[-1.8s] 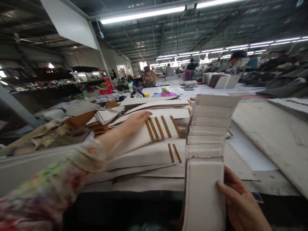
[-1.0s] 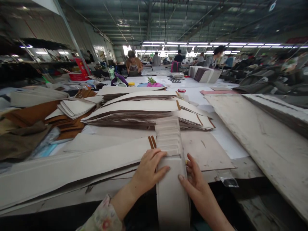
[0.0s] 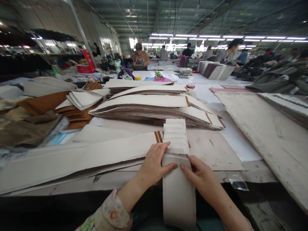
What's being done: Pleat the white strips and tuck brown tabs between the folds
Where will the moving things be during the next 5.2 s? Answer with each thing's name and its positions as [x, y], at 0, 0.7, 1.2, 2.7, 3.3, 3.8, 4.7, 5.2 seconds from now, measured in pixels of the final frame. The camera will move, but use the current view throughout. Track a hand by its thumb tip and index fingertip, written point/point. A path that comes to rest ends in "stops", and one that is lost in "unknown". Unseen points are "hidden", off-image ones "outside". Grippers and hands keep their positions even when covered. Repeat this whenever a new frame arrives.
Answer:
stack of white strips with staggered plain ends: [178, 160] [177, 161] [179, 162] [178, 159] [177, 159] [177, 159] [178, 158] [178, 172]
single white strip with one brown tab: [179, 196] [180, 196] [180, 198] [180, 199] [180, 198] [180, 197] [181, 197] [118, 166]
left hand: [176, 165]/[171, 144] [170, 162]/[169, 161] [178, 160]/[179, 158] [172, 163]/[172, 158] [167, 166]/[167, 158] [161, 171]/[166, 162] [170, 175]/[166, 174] unknown
right hand: [182, 165]/[179, 163] [186, 166]/[188, 151] [186, 174]/[179, 167] [180, 165]/[180, 153] [177, 163]/[172, 157] [177, 167]/[167, 159] [180, 162]/[174, 154] [181, 161]/[175, 154]

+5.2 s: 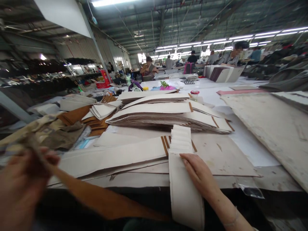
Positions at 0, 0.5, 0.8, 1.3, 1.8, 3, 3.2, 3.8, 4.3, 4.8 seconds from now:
single white strip with one brown tab: [129, 166] [78, 136] [100, 145] [104, 146] stops
bunch of white strips with three brown tabs: [186, 196] [187, 197] [186, 194] [186, 193] [187, 195] [189, 201] stops
right hand: [186, 163]/[180, 157] [187, 165]/[180, 160] [187, 167]/[180, 161] [189, 167]/[184, 162] [190, 169]/[186, 163] [191, 180]/[186, 175] [191, 179]/[186, 175] [191, 179]/[187, 176] [191, 178]/[186, 174] [189, 171]/[189, 159]

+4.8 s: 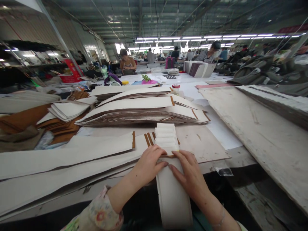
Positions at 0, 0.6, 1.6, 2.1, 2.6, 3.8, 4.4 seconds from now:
stack of white strips with staggered plain ends: [170, 172] [169, 169] [169, 168] [169, 167] stops
left hand: [166, 163]/[167, 158] [165, 164]/[163, 162] [147, 161]/[149, 161] [156, 159]/[154, 165] [157, 148]/[155, 150] [171, 150]/[177, 148] [173, 152]/[178, 152]
right hand: [173, 165]/[172, 154] [170, 163]/[165, 159] [168, 167]/[157, 160] [171, 168]/[161, 160] [173, 168]/[164, 160] [175, 171]/[164, 161] [174, 171]/[167, 164]

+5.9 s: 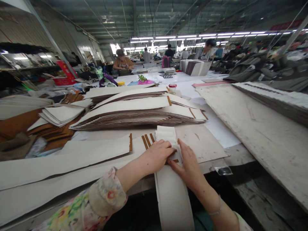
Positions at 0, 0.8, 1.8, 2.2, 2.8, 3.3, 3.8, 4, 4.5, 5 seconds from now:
left hand: [169, 157]/[174, 154] [164, 156]/[167, 153] [158, 158]/[157, 154] [157, 158]/[157, 158] [148, 159]/[155, 157] [153, 147]/[154, 149] [160, 143]/[157, 144] [159, 143]/[155, 145] [170, 145]/[172, 140] [169, 147]/[174, 147]
right hand: [170, 159]/[178, 140] [172, 160]/[168, 148] [172, 160]/[162, 153] [169, 160]/[159, 154] [172, 160]/[165, 155] [173, 162]/[165, 155] [175, 163]/[166, 157] [175, 163]/[166, 157] [174, 163]/[167, 158] [174, 163]/[167, 159]

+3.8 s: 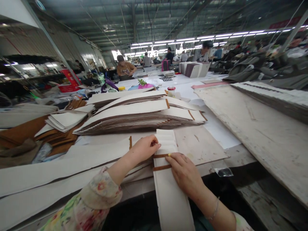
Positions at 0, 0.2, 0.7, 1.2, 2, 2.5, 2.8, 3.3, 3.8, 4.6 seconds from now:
bunch of white strips with three brown tabs: [172, 202] [172, 202] [173, 202] [172, 202] [172, 199] [173, 203] [172, 202] [172, 203] [172, 201] [171, 193]
left hand: [159, 145]/[157, 147] [158, 146]/[155, 148] [169, 147]/[172, 142] [169, 150]/[173, 149] [171, 152]/[174, 155] [166, 152]/[171, 153] [166, 154]/[170, 153] [160, 157]/[161, 149] [160, 156]/[161, 153] [153, 156]/[156, 153]
right hand: [174, 165]/[166, 159] [174, 165]/[166, 159] [173, 165]/[166, 160] [174, 165]/[167, 162] [174, 164]/[167, 160] [174, 164]/[166, 160] [173, 160]/[170, 151] [169, 157]/[164, 147] [168, 157]/[161, 150] [167, 156]/[164, 151]

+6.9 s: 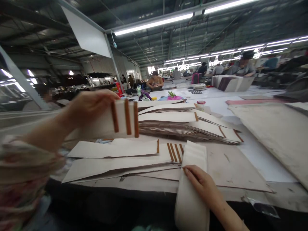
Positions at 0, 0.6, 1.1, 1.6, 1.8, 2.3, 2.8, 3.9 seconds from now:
stack of white strips with staggered plain ends: [193, 185] [195, 184] [204, 194] stops
bunch of white strips with three brown tabs: [65, 125] [116, 144] [127, 146] stops
left hand: [126, 108]/[128, 108] [164, 151]/[168, 150] [206, 176]/[203, 165] [206, 176]/[202, 162] [204, 178]/[200, 164] [204, 174]/[206, 171] [204, 172]/[211, 172] [203, 174]/[205, 173]
right hand: [188, 172]/[183, 170] [190, 183]/[185, 181] [212, 186]/[208, 180] [213, 180]/[212, 174] [216, 184]/[210, 177] [213, 178]/[218, 164] [214, 184]/[210, 180] [212, 178]/[206, 164]

